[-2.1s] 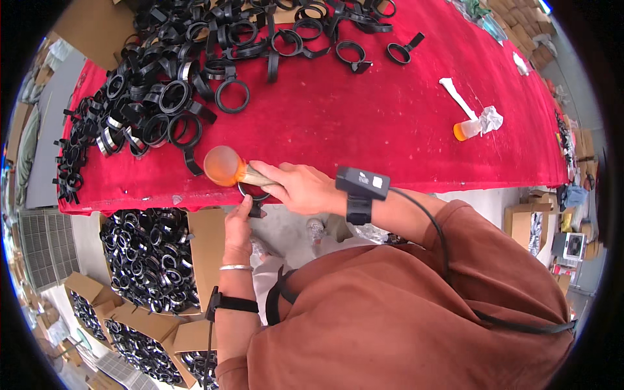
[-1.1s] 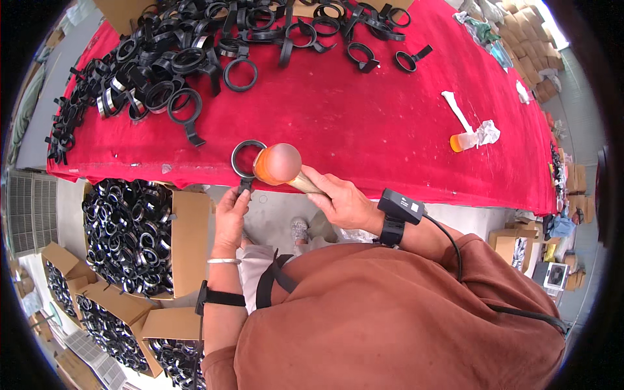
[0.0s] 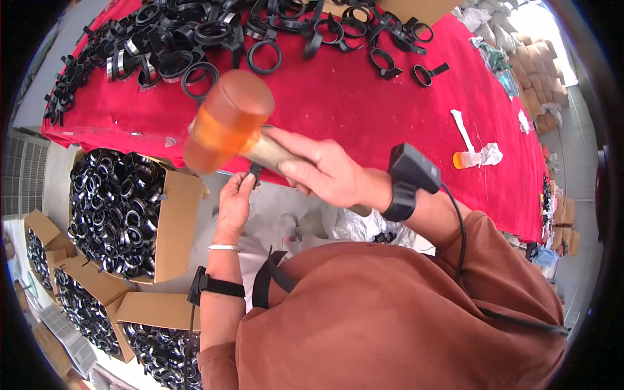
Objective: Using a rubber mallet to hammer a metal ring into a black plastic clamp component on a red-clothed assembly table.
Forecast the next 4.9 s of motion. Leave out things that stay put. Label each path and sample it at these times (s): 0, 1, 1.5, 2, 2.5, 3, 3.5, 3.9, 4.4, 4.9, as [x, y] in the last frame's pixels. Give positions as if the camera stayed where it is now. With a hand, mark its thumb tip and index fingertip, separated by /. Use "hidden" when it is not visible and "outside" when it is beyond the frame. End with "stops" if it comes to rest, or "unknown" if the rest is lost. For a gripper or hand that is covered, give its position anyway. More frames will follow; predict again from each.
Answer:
orange rubber mallet with wooden handle: [252, 139] [332, 158] [339, 167] [292, 194] [347, 142] [368, 135] [355, 137] [355, 135] [298, 150] [331, 174]
black plastic clamp with metal ring: [256, 164] [274, 148] [287, 153] [298, 152] [239, 197] hidden hidden hidden hidden hidden
black plastic clamp with metal ring: [200, 81] [200, 81] [200, 81] [200, 81] [200, 81] [200, 81] [200, 83] [270, 130] [268, 166] [276, 152]
left hand: [253, 177]/[256, 182] [276, 176]/[282, 186] [287, 179]/[290, 189] [290, 183]/[287, 172] [225, 222]/[230, 226] [88, 228]/[86, 234] [231, 113]/[207, 98] [235, 161]/[242, 160] [244, 176]/[258, 180] [264, 165]/[270, 179]
right hand: [286, 164]/[267, 129] [345, 185]/[346, 172] [351, 196]/[355, 163] [335, 214]/[323, 182] [361, 170]/[364, 141] [375, 162]/[378, 141] [360, 163]/[366, 141] [359, 160]/[364, 139] [320, 174]/[318, 146] [350, 195]/[347, 162]

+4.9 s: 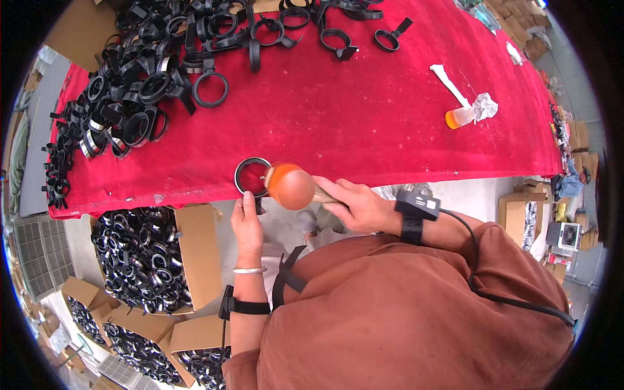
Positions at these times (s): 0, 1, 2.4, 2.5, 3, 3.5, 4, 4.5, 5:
orange rubber mallet with wooden handle: [303, 190] [264, 146] [298, 208] [301, 208] [224, 210] [229, 138] [276, 144] [306, 180] [329, 178]
black plastic clamp with metal ring: [253, 177] [254, 175] [256, 172] [256, 172] [262, 165] [258, 172] stops
left hand: [246, 195]/[258, 203] [248, 187]/[264, 200] [254, 199]/[263, 203] stops
right hand: [329, 205]/[316, 174] [294, 166]/[283, 136] [332, 223]/[319, 196] [330, 225]/[317, 195] [273, 221]/[243, 198] [273, 183]/[259, 136] [299, 179]/[294, 144] [333, 211]/[329, 180] [338, 210]/[343, 192]

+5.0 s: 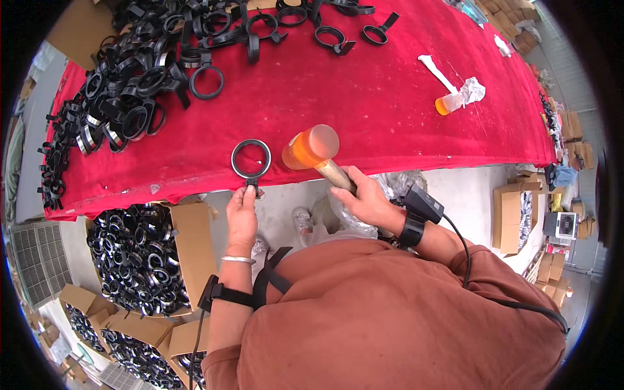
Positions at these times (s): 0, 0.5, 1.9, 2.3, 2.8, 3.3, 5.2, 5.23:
orange rubber mallet with wooden handle: [323, 161] [251, 180] [236, 167] [231, 167] [248, 122] [276, 141] [337, 149] [338, 149]
left hand: [250, 187]/[259, 193] [253, 186]/[261, 189] [239, 188]/[245, 196] [237, 185]/[242, 191] [235, 191]/[239, 199] [234, 193]/[239, 199] [113, 252]/[108, 251] [114, 237]/[109, 233]
right hand: [334, 192]/[337, 175] [279, 207]/[274, 169] [258, 182]/[247, 158] [256, 169]/[242, 149] [268, 143]/[266, 123] [294, 160]/[291, 140] [338, 169]/[338, 163] [338, 170]/[338, 164]

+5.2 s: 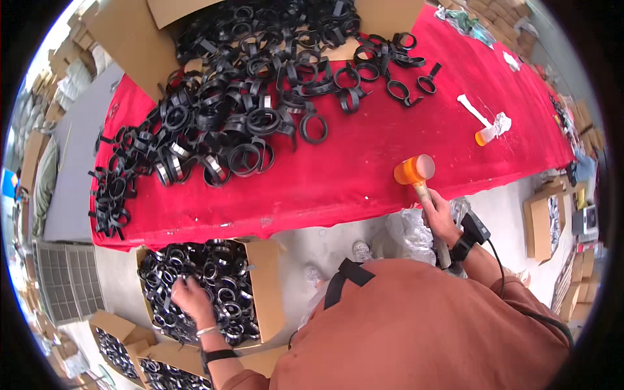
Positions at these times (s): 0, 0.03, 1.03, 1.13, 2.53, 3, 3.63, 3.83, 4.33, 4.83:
orange rubber mallet with wooden handle: [419, 182] [420, 183] [394, 170] [376, 168] [354, 196] [320, 167] [362, 182] [360, 184] [367, 194] [356, 212]
black plastic clamp with metal ring: [244, 159] [244, 159] [357, 208] [364, 215] [321, 207] [323, 207] [322, 201] [321, 203] [315, 199] [313, 202]
left hand: [192, 284]/[184, 282] [198, 268]/[191, 264] [344, 210]/[340, 211] [355, 209]/[355, 213] [312, 218]/[321, 227] [315, 217]/[323, 224] [317, 212]/[318, 222] [328, 224]/[321, 222] [316, 221]/[319, 223] [317, 222]/[321, 227]
right hand: [423, 198]/[420, 194] [423, 199]/[420, 195] [389, 206]/[390, 191] [377, 209]/[378, 193] [371, 228]/[367, 187] [348, 198]/[343, 159] [375, 204]/[376, 200] [374, 207]/[375, 201] [390, 218]/[385, 194] [384, 232]/[376, 204]

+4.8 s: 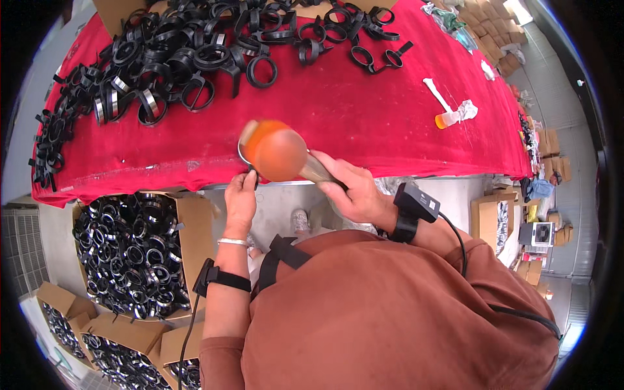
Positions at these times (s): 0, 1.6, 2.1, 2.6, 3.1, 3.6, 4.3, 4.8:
orange rubber mallet with wooden handle: [293, 160] [301, 131] [305, 124] [245, 144] [251, 135] [249, 117] [288, 105] [311, 156]
right hand: [323, 188]/[316, 153] [323, 159]/[322, 140] [325, 145]/[323, 129] [271, 154]/[258, 135] [277, 143]/[261, 123] [279, 138]/[264, 117] [310, 129]/[299, 118] [331, 167]/[320, 143]

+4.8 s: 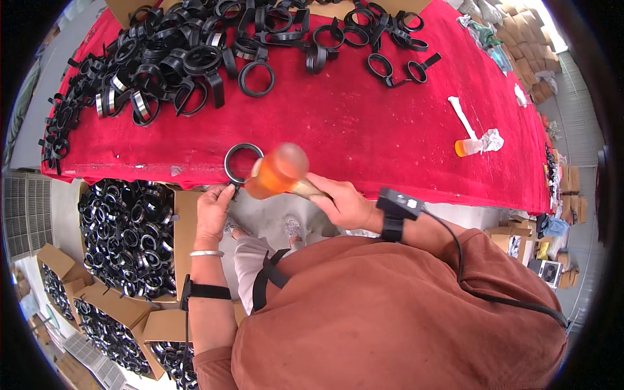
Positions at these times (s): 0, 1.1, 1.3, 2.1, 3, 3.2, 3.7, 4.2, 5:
orange rubber mallet with wooden handle: [292, 180] [318, 136] [317, 138] [313, 147] [306, 147] [302, 144] [242, 187] [245, 173] [204, 145]
black plastic clamp with metal ring: [244, 164] [192, 226] [159, 256] hidden hidden hidden hidden hidden hidden
black plastic clamp with metal ring: [142, 106] [142, 106] [142, 106] [142, 106] [203, 176] [207, 165] [219, 163] stops
left hand: [232, 186]/[235, 193] [196, 250]/[201, 250] [165, 271]/[170, 275] [131, 114]/[136, 93] [202, 193]/[180, 174] [210, 192]/[189, 179] [221, 191]/[209, 185] [208, 177]/[220, 188] [207, 173]/[216, 184]
right hand: [312, 195]/[303, 167] [329, 162]/[329, 155] [327, 162]/[329, 155] [317, 169]/[325, 160] [310, 171]/[320, 160] [300, 174]/[313, 166] [268, 212]/[265, 181] [270, 208]/[269, 190] [232, 174]/[228, 141]

